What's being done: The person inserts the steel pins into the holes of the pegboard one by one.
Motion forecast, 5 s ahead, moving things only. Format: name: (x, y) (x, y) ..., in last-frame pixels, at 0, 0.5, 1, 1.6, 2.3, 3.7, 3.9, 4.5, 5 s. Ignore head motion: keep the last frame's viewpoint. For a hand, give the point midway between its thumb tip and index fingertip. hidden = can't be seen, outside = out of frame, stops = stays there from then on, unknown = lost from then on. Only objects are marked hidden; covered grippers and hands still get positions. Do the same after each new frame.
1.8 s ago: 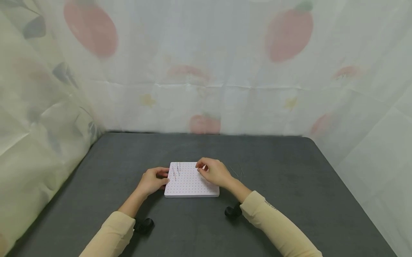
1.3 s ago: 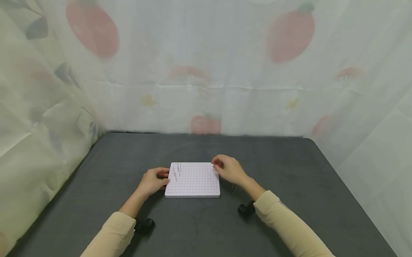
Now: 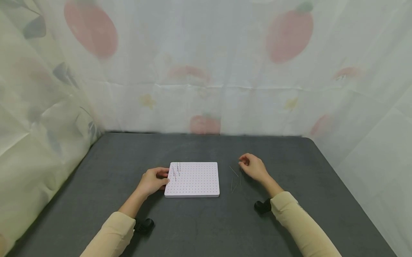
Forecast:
thin steel pin: (240, 168) (240, 169) (240, 167) (241, 166) (241, 165) (240, 160) (238, 158) (227, 156) (217, 161)
right hand: (235, 163) (236, 166) (237, 167) (238, 166) (239, 166) (238, 160) (236, 159) (224, 156) (213, 159)

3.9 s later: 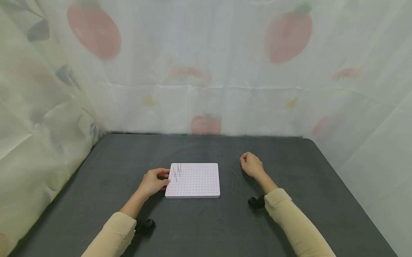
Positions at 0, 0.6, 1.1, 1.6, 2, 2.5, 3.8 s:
thin steel pin: (239, 158) (227, 157) (217, 162) (204, 167) (195, 170) (187, 172) (182, 174)
right hand: (237, 159) (224, 157) (213, 160) (199, 163) (191, 166) (183, 169) (178, 174)

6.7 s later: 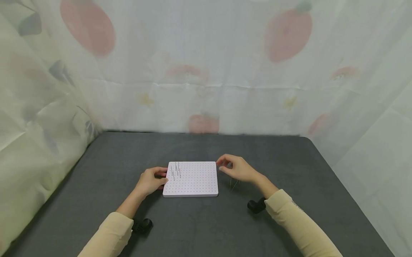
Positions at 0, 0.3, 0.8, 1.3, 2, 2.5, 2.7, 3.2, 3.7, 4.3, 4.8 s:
thin steel pin: (240, 178) (240, 178) (240, 178) (240, 178) (240, 177) (240, 177) (240, 177) (240, 176) (240, 175) (236, 171) (229, 169)
right hand: (214, 167) (224, 166) (232, 171) (234, 175) (237, 178) (237, 178) (237, 179) (237, 179) (237, 177) (232, 170) (224, 167)

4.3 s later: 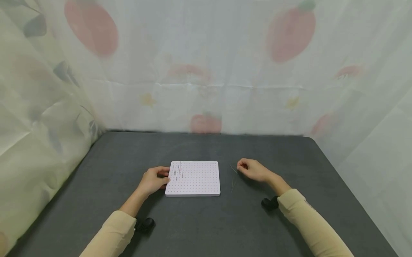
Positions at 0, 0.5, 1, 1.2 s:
thin steel pin: (238, 171) (231, 169) (220, 167) (216, 167)
right hand: (234, 170) (226, 167) (216, 165) (211, 165)

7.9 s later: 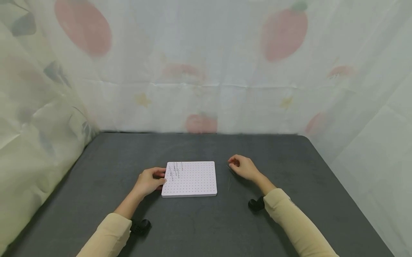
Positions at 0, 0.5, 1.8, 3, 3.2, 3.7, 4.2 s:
thin steel pin: (231, 171) (231, 171) (231, 170) (231, 170) (230, 170) (230, 167) (226, 162)

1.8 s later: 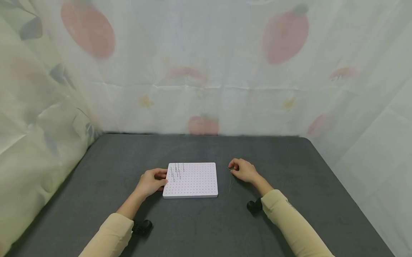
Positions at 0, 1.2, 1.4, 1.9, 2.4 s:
thin steel pin: (232, 171) (232, 171) (231, 171) (231, 168) (227, 163)
right hand: (226, 171) (227, 171) (226, 171) (226, 166) (223, 161)

